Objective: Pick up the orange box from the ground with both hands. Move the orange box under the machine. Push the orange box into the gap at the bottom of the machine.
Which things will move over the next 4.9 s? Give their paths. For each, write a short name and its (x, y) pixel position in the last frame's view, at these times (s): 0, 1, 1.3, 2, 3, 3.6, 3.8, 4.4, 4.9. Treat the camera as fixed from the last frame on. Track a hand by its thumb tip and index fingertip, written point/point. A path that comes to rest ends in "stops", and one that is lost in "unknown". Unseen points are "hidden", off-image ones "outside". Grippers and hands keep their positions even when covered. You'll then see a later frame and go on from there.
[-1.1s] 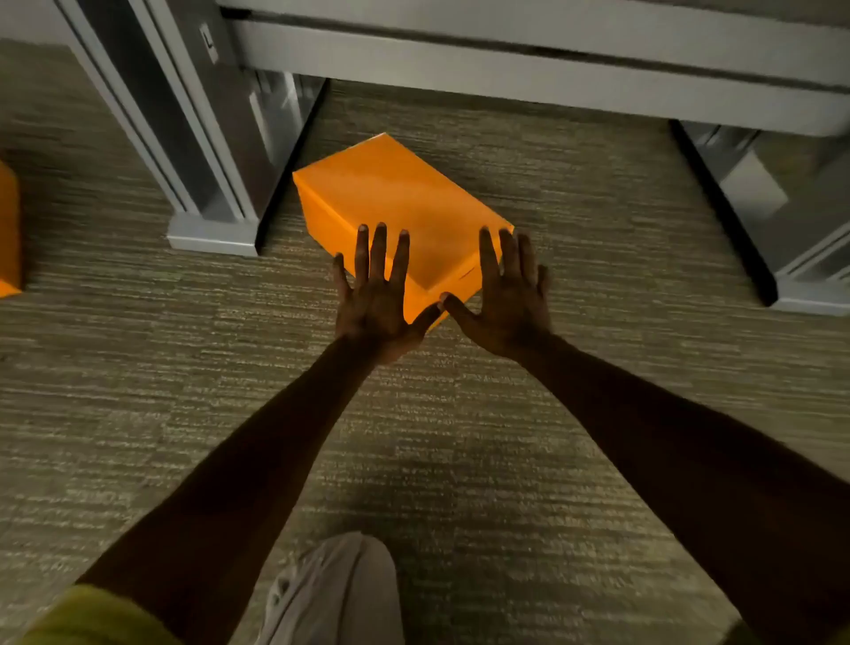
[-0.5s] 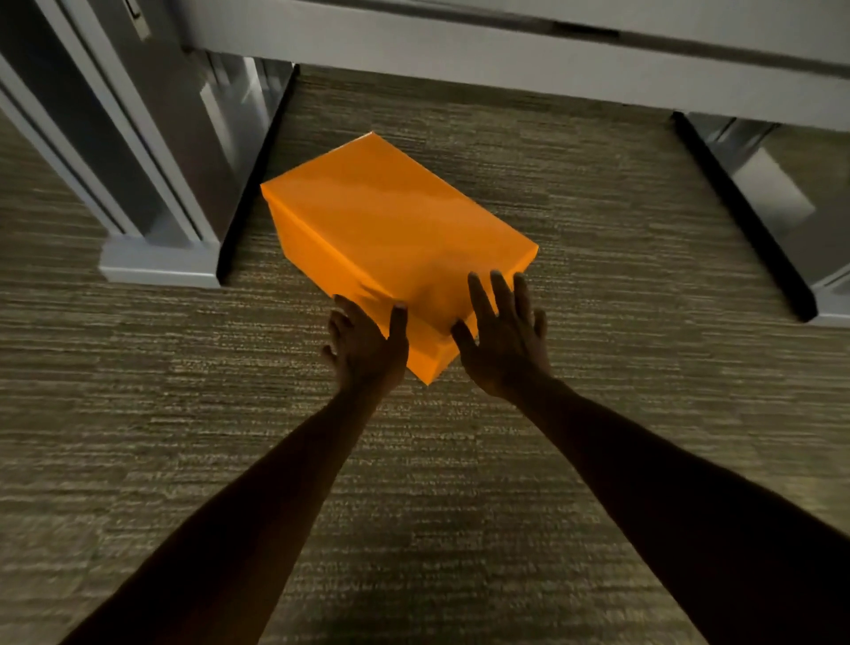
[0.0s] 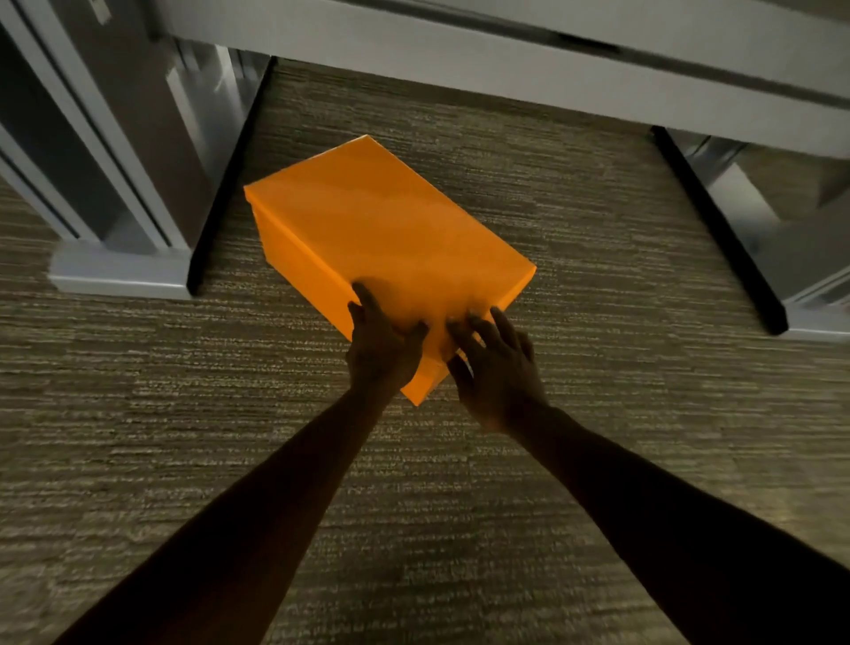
orange box: (385, 253) (536, 289) (633, 279) (745, 313) outside outside outside outside outside
left hand: (429, 318)/(352, 282) (472, 332)/(465, 295) (561, 321)/(548, 284) (628, 337)/(607, 299) (766, 402)/(713, 319) (791, 384)/(745, 312) (812, 375)/(773, 302) (814, 367)/(782, 300) (798, 355)/(776, 293)
right hand: (453, 349)/(456, 313) (574, 330)/(596, 305) (659, 326)/(677, 304) (754, 355)/(770, 333) (846, 367)/(847, 344) (818, 360)/(820, 329) (836, 362)/(846, 324) outside (833, 349)/(836, 305)

